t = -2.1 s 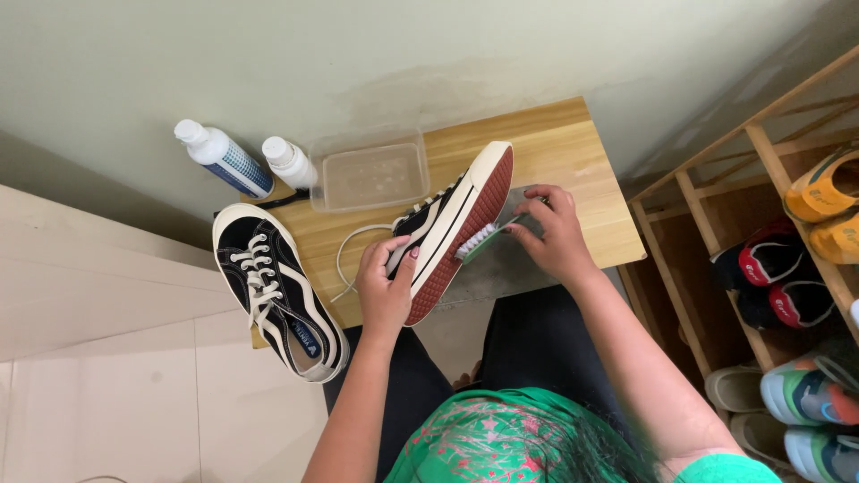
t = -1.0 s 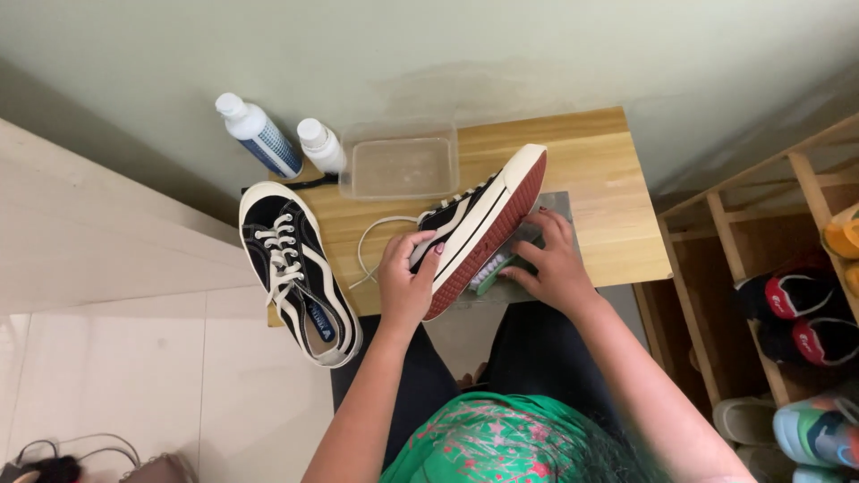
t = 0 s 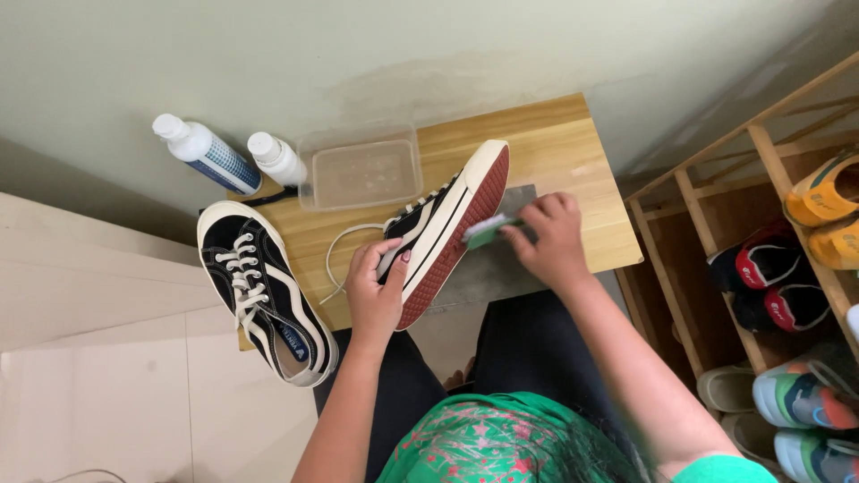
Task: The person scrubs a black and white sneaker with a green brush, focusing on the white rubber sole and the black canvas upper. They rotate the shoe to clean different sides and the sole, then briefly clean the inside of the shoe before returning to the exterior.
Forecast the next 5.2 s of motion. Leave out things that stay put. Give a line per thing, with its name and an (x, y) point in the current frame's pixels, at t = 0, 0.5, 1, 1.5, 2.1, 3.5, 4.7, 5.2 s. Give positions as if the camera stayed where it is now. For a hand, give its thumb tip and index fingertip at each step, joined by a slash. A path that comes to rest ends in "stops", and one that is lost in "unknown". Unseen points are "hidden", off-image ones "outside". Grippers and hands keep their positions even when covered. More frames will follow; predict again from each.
green scrub brush: (505, 225) (514, 220) (478, 255) (495, 237) (494, 241) (509, 237) stops
right hand: (503, 230)/(520, 221) (515, 225)/(528, 222) (479, 258)/(487, 250) (496, 243)/(508, 235) (495, 244)/(508, 236) (508, 241)/(521, 233) stops

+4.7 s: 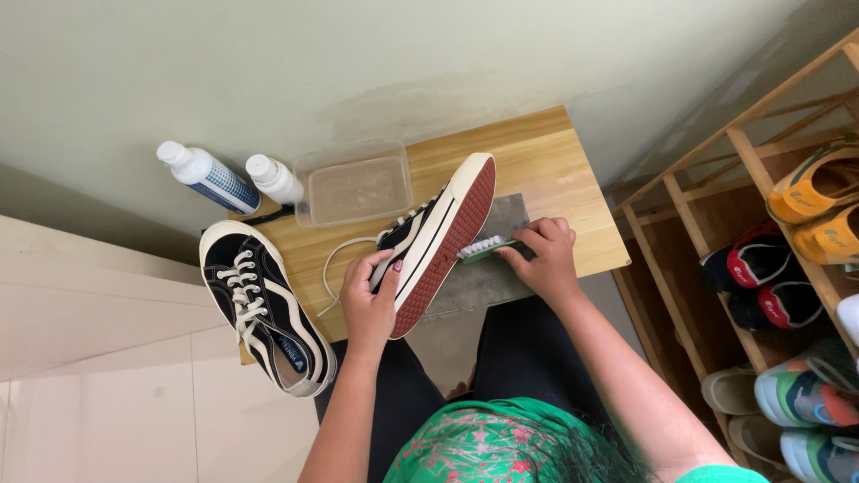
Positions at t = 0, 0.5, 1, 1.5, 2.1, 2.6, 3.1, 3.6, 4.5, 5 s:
green scrub brush: (501, 246) (500, 246) (501, 244) (506, 236) (483, 245) (500, 204) (492, 223) (498, 209) (518, 180) (515, 187)
right hand: (497, 249)/(514, 240) (496, 249)/(514, 241) (497, 248)/(515, 241) (503, 240)/(518, 234) (481, 244)/(497, 254) (502, 204)/(526, 220) (494, 226)/(522, 237) (498, 211)/(518, 232) (531, 178)/(515, 200) (524, 188)/(509, 207)

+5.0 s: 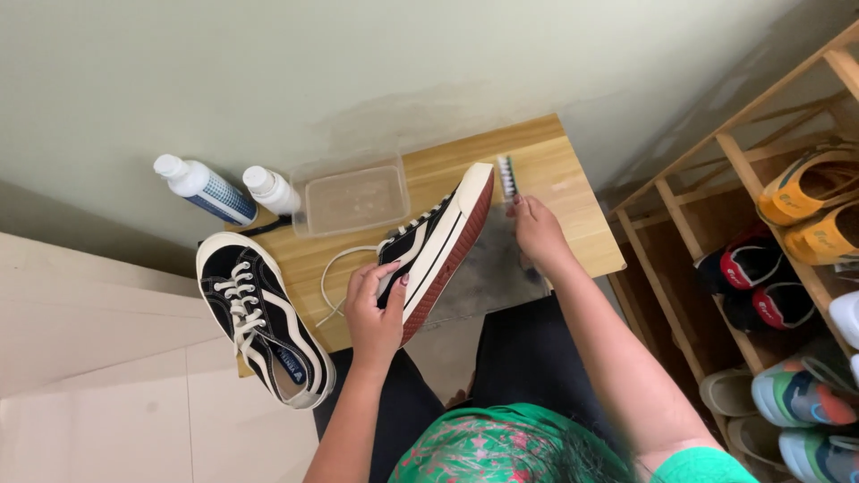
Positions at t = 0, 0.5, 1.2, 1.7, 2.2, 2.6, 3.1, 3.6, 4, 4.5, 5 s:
green scrub brush: (513, 196) (511, 202) (505, 217) (494, 236) (481, 261) (477, 260) (494, 246) (496, 253) (520, 212) (531, 187) (529, 176)
right hand: (521, 198)/(507, 216) (519, 210)/(512, 227) (511, 221)/(502, 241) (500, 242)/(487, 255) (485, 267)/(474, 280) (479, 272)/(480, 263) (499, 260)/(503, 243) (504, 265)/(506, 249) (518, 226)/(525, 212) (535, 202)/(533, 195) (532, 188)/(534, 181)

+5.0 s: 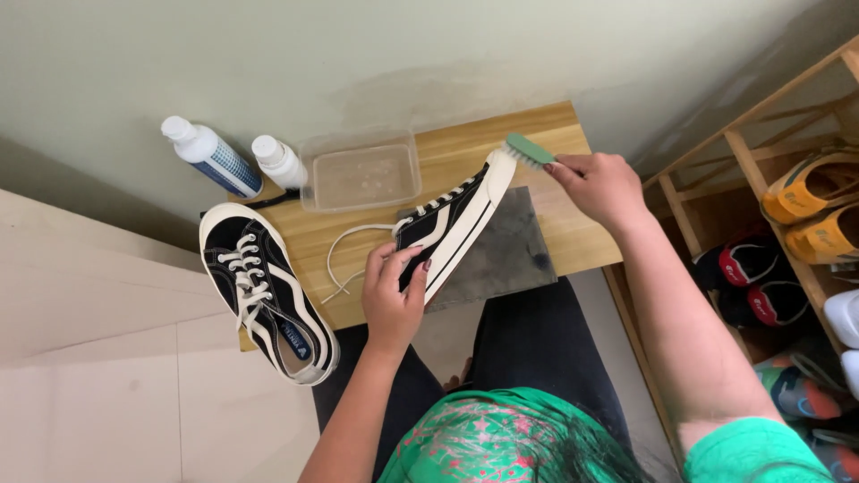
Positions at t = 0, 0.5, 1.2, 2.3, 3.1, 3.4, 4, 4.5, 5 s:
black and white sneaker: (446, 228) (449, 225) (452, 225) (429, 250) (409, 245) (367, 238) (356, 235) (360, 225) (456, 244)
green scrub brush: (546, 160) (531, 176) (546, 156) (550, 186) (508, 255) (454, 279) (445, 279) (427, 292) (557, 256)
gray cloth: (485, 248) (485, 248) (485, 248) (491, 249) (528, 228) (528, 225) (505, 233) (467, 249) (485, 259)
left hand: (423, 262)/(419, 250) (425, 261)/(419, 250) (426, 264)/(423, 251) (396, 299)/(383, 299) (378, 297)/(355, 295) (340, 300)/(309, 303) (324, 302)/(290, 306) (330, 295)/(294, 301) (421, 268)/(394, 255)
right hand: (550, 172)/(551, 166) (537, 192)/(532, 184) (553, 164)/(549, 162) (526, 230)/(549, 227) (487, 271)/(510, 266) (465, 279)/(477, 274) (462, 288)/(462, 275) (414, 292)/(421, 297) (545, 268)/(550, 286)

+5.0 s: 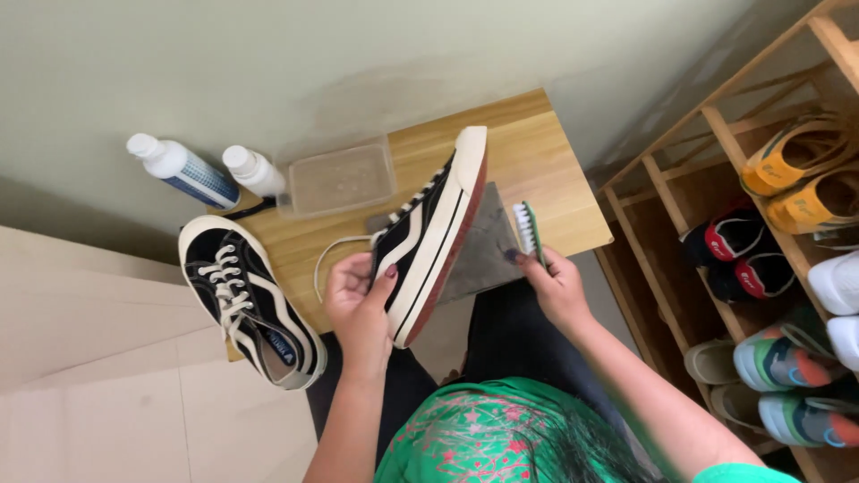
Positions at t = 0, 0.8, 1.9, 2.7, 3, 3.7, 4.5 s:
green scrub brush: (533, 243) (515, 209) (498, 219) (489, 245) (489, 242) (486, 230) (475, 238)
left hand: (394, 266)/(366, 254) (392, 250)/(387, 238) stops
right hand: (522, 256)/(528, 273) (525, 223)/(514, 218) (516, 213)/(512, 216) (495, 238)/(504, 232) (501, 232)/(511, 229) (495, 219)/(503, 217) (484, 227)/(492, 224)

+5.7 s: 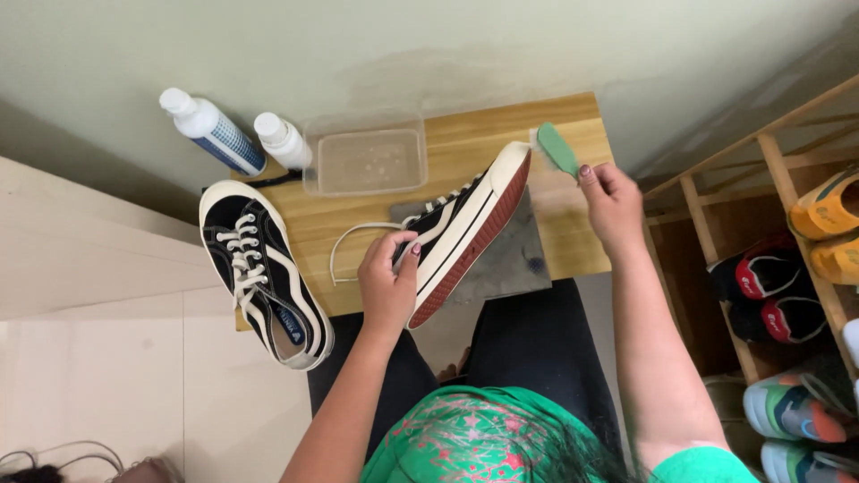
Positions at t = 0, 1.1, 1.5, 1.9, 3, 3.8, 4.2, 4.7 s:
green scrub brush: (569, 162) (564, 159) (600, 169) (577, 195) (552, 170) (548, 167) (552, 158) (556, 170)
left hand: (418, 248)/(419, 235) (418, 251)/(420, 237) (441, 271)/(447, 268) (493, 311)/(491, 280) (493, 319)/(489, 289) (446, 278)/(440, 258) (449, 295)/(451, 240) (448, 296)/(453, 243)
right hand: (585, 167)/(578, 184) (579, 165)/(570, 196) (622, 178)/(610, 218) (579, 210)/(581, 219) (563, 179)/(568, 205) (559, 177)/(562, 187) (559, 172)/(567, 179) (559, 186)/(561, 187)

